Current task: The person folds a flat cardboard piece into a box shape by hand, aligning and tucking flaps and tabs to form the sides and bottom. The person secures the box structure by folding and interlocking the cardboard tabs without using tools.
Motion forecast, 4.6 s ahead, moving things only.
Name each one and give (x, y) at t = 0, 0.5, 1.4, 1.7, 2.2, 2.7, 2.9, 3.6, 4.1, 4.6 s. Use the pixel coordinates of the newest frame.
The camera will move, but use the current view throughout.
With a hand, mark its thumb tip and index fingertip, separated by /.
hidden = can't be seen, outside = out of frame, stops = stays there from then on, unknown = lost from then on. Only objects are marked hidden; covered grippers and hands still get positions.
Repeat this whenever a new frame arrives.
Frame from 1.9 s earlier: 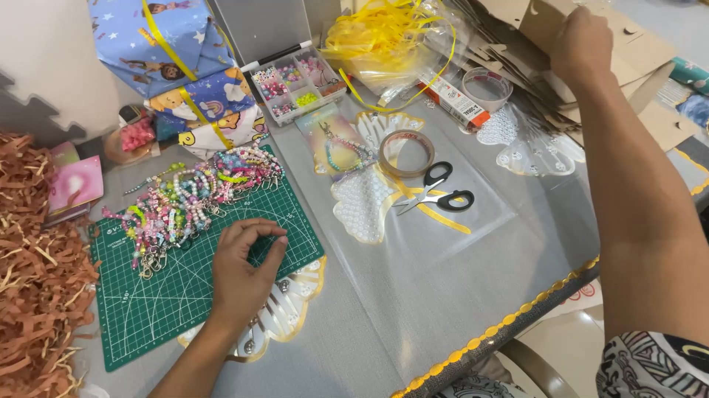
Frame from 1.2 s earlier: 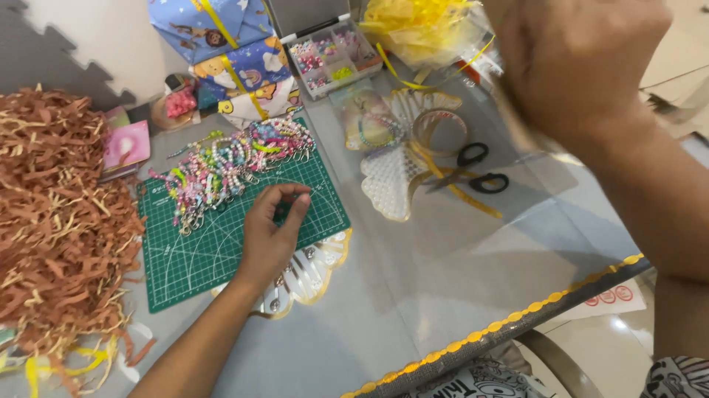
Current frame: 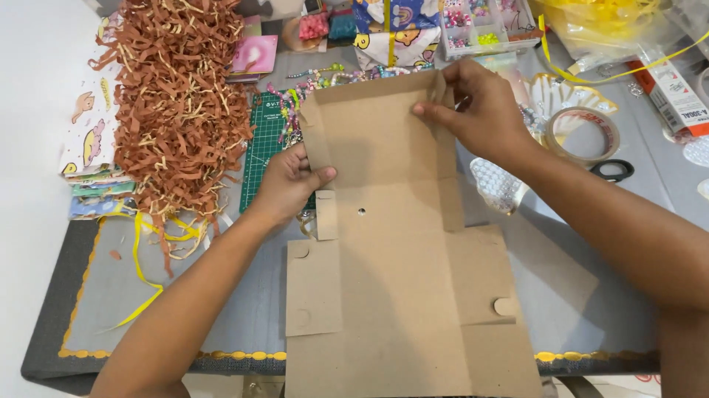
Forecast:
brown cardboard box blank: (397, 243) (380, 248) (384, 245) (387, 234) (385, 219) (397, 184) (398, 183) (390, 183) (391, 185) (386, 179)
left hand: (334, 172)/(335, 152) (307, 138)/(302, 133) (293, 126)/(305, 121) (305, 136)/(305, 161) (304, 143)/(305, 156) (316, 160)/(309, 143) (342, 184)/(338, 177) (337, 197)/(335, 185) (372, 270)/(374, 233) (337, 305)/(361, 276)
right hand: (416, 110)/(442, 86) (402, 131)/(412, 110) (432, 94)/(433, 111) (439, 81)/(439, 86) (435, 87)/(442, 71) (449, 71)/(468, 45) (445, 75)/(453, 37) (430, 221)/(409, 193) (491, 326)/(451, 256) (490, 259)/(464, 248)

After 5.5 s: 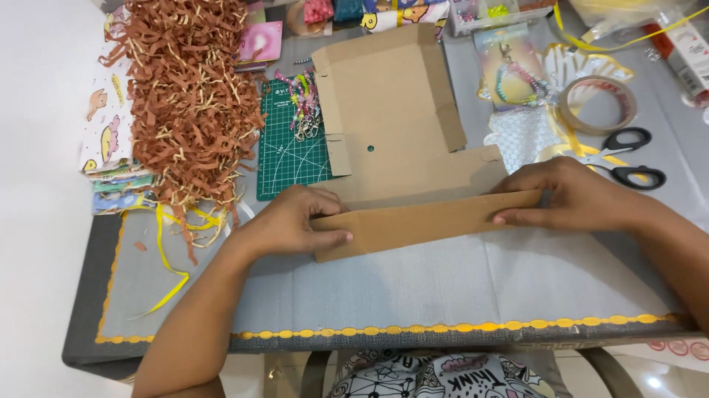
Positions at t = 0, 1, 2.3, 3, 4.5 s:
brown cardboard box blank: (404, 160) (401, 160) (400, 160) (401, 155) (402, 180)
left hand: (350, 237)/(325, 236) (356, 228)/(353, 215) (342, 291)/(331, 259) (402, 232)/(397, 174) (336, 243)/(331, 237)
right hand: (500, 224)/(494, 210) (484, 208)/(484, 178) (572, 228)/(512, 214) (454, 262)/(429, 197) (523, 278)/(479, 212)

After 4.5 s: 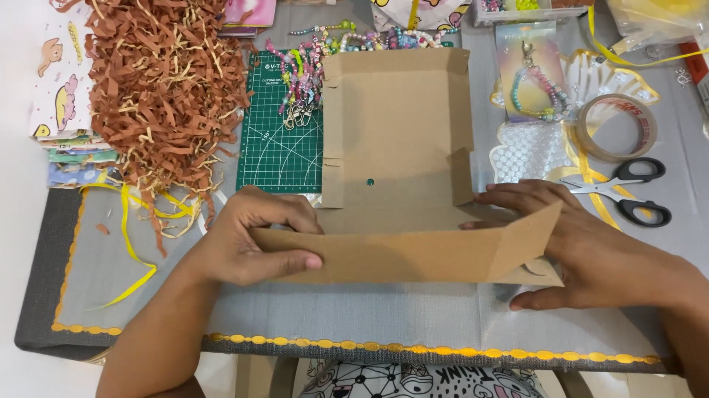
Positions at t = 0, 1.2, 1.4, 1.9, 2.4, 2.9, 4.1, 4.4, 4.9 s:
brown cardboard box blank: (401, 193) (419, 177) (415, 172) (413, 169) (415, 172) (415, 172) (413, 173) (418, 185) (421, 167)
left hand: (322, 264)/(317, 255) (336, 198)/(346, 179) (338, 193)/(320, 136) (392, 267)/(402, 219) (398, 323)/(379, 243) (371, 314)/(326, 244) (341, 157)/(284, 95) (279, 126)/(263, 95) (317, 148)/(307, 112)
right hand: (511, 307)/(477, 234) (503, 208)/(533, 161) (499, 205)/(538, 123) (470, 238)/(441, 212) (462, 265)/(441, 230) (505, 258)/(487, 227) (497, 171)/(525, 128) (537, 164)/(563, 85) (536, 136)/(544, 112)

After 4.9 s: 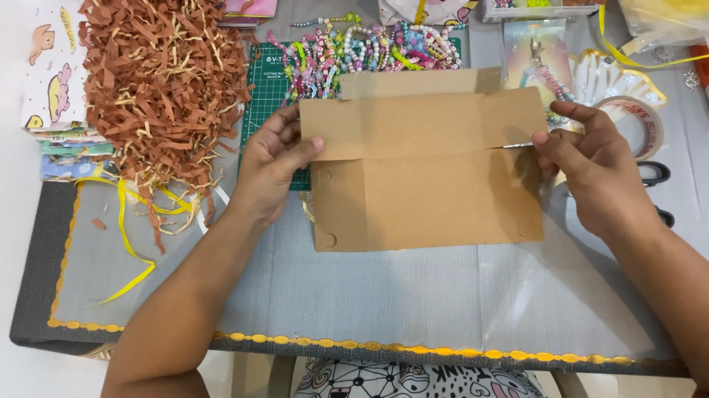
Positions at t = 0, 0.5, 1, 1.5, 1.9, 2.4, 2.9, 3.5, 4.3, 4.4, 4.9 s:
brown cardboard box blank: (424, 166) (413, 191) (412, 222) (438, 164) (431, 188) (426, 186) (413, 193) (424, 179) (432, 135) (433, 135) (423, 128)
left hand: (319, 145)/(309, 107) (280, 123)/(302, 131) (312, 169)/(326, 147) (260, 147)/(269, 88) (270, 160)/(271, 117) (283, 306)/(342, 201) (337, 304)/(328, 311) (393, 332)/(375, 327) (368, 188)/(382, 185) (371, 181)/(370, 150) (380, 181)/(348, 115)
right hand: (541, 137)/(549, 112) (523, 164)/(530, 158) (555, 186)/(552, 180) (649, 104)/(654, 94) (567, 148)/(608, 100) (551, 118)/(558, 112) (437, 23)/outside (500, 327)/(443, 240) (476, 223)/(489, 230) (480, 209)/(498, 212) (468, 197)/(512, 128)

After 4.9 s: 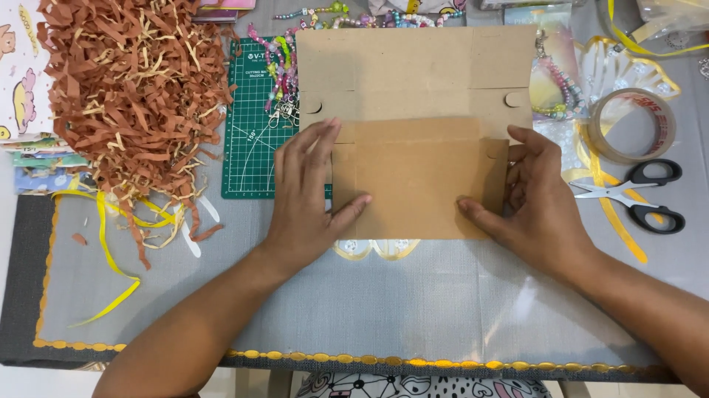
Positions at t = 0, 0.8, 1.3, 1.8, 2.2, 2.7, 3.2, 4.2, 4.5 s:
brown cardboard box blank: (417, 135) (410, 135) (412, 133) (411, 134) (412, 136) (413, 136) (418, 146) (427, 156) (426, 160)
left hand: (372, 192)/(335, 125) (364, 230)/(397, 207) (358, 252)/(408, 243) (374, 281)/(387, 239) (336, 264)/(347, 239) (378, 180)/(360, 118) (385, 193)/(379, 138) (412, 314)/(406, 310) (412, 307)/(419, 273)
right hand: (466, 205)/(511, 132) (472, 247)/(433, 225) (471, 255)/(427, 241) (500, 250)/(447, 246) (556, 249)/(490, 243) (493, 155)/(500, 131) (473, 184)/(514, 143) (508, 308)/(494, 284) (497, 298)/(495, 289)

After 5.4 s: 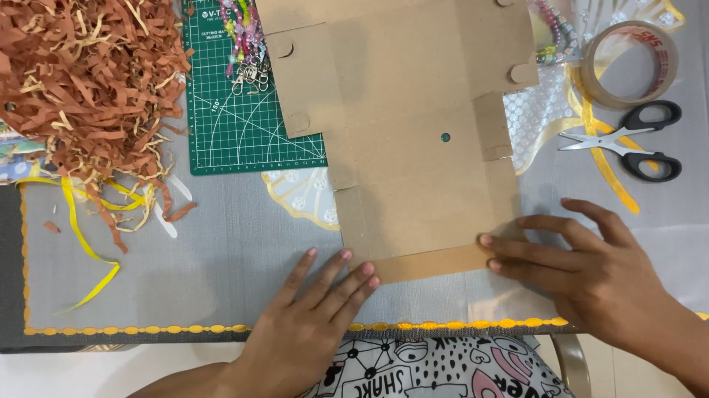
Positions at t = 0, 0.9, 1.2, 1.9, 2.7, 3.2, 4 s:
brown cardboard box blank: (408, 119) (413, 146) (409, 198) (349, 146) (361, 163) (359, 152) (352, 137)
left hand: (341, 312)/(375, 277) (406, 293)/(401, 288) (415, 315)/(437, 305) (129, 227)/(160, 201) (286, 264)/(311, 237) (310, 212)/(308, 148) (308, 228)/(318, 191)
right hand: (565, 258)/(495, 260) (438, 329)/(429, 253) (527, 382)/(479, 326) unknown

